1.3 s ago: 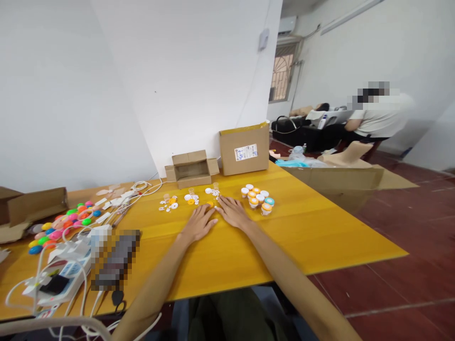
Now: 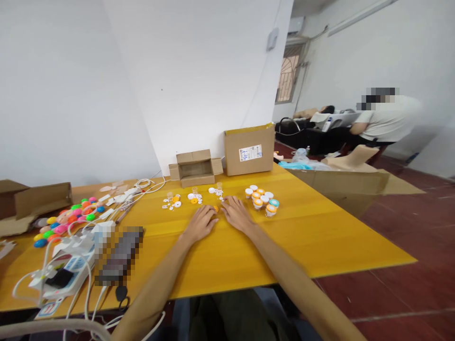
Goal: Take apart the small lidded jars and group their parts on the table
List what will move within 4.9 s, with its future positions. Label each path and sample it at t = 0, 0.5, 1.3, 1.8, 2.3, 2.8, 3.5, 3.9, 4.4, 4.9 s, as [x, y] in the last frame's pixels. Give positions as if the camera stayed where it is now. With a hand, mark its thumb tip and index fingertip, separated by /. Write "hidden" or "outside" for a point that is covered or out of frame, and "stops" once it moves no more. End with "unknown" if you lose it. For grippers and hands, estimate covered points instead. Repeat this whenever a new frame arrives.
right hand: [223, 209]/[218, 208] [224, 207]/[220, 207] [223, 202]/[220, 205] [221, 204]/[218, 206] [224, 203]/[222, 205] [226, 200]/[224, 203] [223, 209]/[218, 207] [222, 209]/[216, 207] [220, 210]/[211, 209] [218, 204]/[211, 203]

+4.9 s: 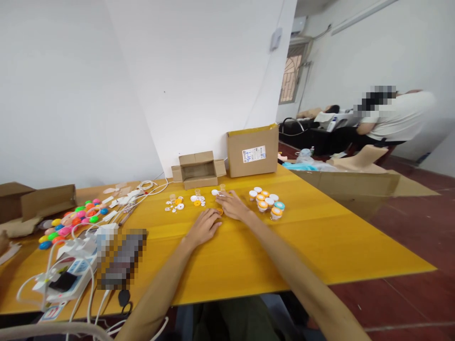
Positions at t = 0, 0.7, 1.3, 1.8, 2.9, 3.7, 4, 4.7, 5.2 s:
orange lid ring: [220, 210] [220, 210] [220, 210] [220, 210] [227, 202] hidden hidden hidden hidden
right hand: [221, 207]/[214, 206] [222, 206]/[214, 202] [227, 205]/[220, 202] [229, 204]/[220, 200] [228, 206]/[225, 206] [225, 198]/[221, 197] [225, 198]/[221, 195] [226, 203]/[221, 199] [226, 203]/[221, 202]

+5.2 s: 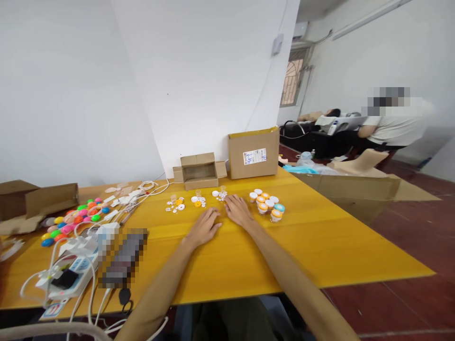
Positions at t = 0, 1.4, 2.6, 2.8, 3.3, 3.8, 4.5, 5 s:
small clear plastic jar: [253, 198] hidden [233, 211] [222, 218] [220, 220] [216, 220] [197, 214] [201, 216]
left hand: [219, 224]/[223, 218] [219, 224]/[223, 219] [221, 225]/[223, 217] [222, 227]/[222, 215] [221, 227]/[223, 217] [222, 223]/[219, 218] [201, 216]/[198, 214] [206, 219]/[204, 216]
right hand: [227, 205]/[222, 203] [238, 201]/[233, 195] [230, 210]/[228, 211] [219, 217]/[222, 219] [218, 221]/[220, 220] [218, 220]/[222, 225] [218, 226]/[215, 227] [217, 226]/[212, 226]

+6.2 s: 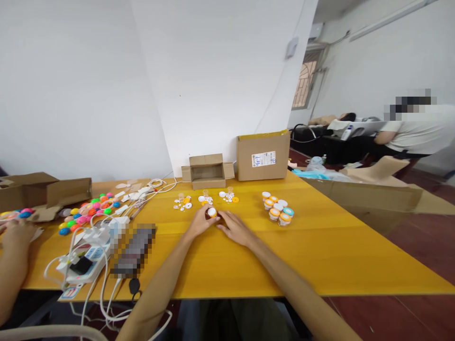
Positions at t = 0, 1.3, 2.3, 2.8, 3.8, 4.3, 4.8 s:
small clear plastic jar: [212, 214] [220, 219] stops
left hand: [219, 217]/[215, 214] [221, 210]/[219, 218] [220, 209]/[214, 219] [219, 209]/[215, 219] [222, 213]/[219, 217] [226, 226]/[221, 218] [227, 229]/[223, 219]
right hand: [218, 225]/[213, 216] [221, 222]/[220, 220] [218, 222]/[220, 220] [218, 220]/[220, 223] [219, 219]/[218, 214] [220, 218]/[214, 211] [221, 220]/[216, 215]

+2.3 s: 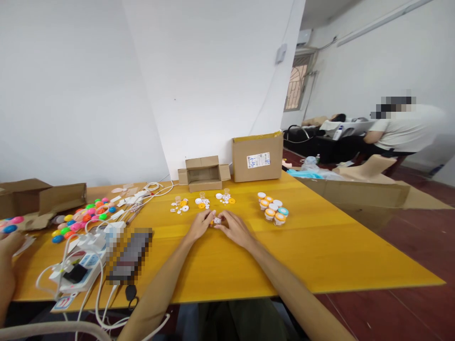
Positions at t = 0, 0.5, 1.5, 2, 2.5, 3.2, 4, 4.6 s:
small clear plastic jar: [217, 222] [216, 220] [218, 220] [218, 221] [218, 221] [219, 220] [233, 214] [242, 213]
left hand: [216, 211]/[211, 221] [216, 211]/[212, 221] [219, 215]/[216, 219] [223, 229]/[218, 220] [224, 231]/[220, 221] [223, 229]/[220, 221] [220, 229]/[221, 224] [220, 226]/[221, 221]
right hand: [215, 225]/[217, 223] [215, 223]/[217, 225] [216, 221]/[215, 217] [217, 221]/[211, 213] [218, 222]/[213, 217] [218, 221]/[215, 219] [232, 213]/[229, 209] [242, 214]/[239, 209]

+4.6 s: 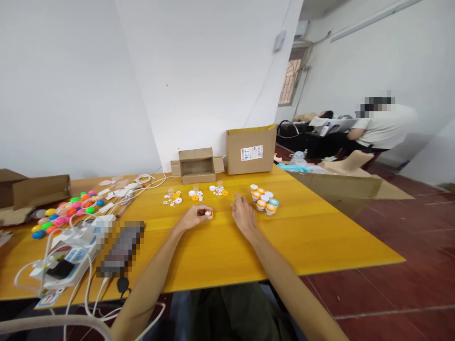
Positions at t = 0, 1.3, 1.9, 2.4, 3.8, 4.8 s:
small clear plastic jar: [234, 205] [235, 183] stops
white lid insert: [208, 213] [202, 203] [204, 204] [205, 205] [204, 204] [210, 207]
bunch of small lidded jars: [264, 199] [264, 199] [264, 199] [272, 202] [275, 207] [275, 207]
left hand: [213, 218]/[214, 213] [206, 200]/[200, 212] [208, 202]/[199, 213] [210, 203]/[199, 214] [206, 202]/[203, 212] [211, 210]/[211, 207]
right hand: [234, 206]/[231, 201] [233, 189]/[230, 180] [235, 182]/[234, 178] [247, 196]/[248, 192] [234, 186]/[234, 175] [212, 204]/[210, 208]

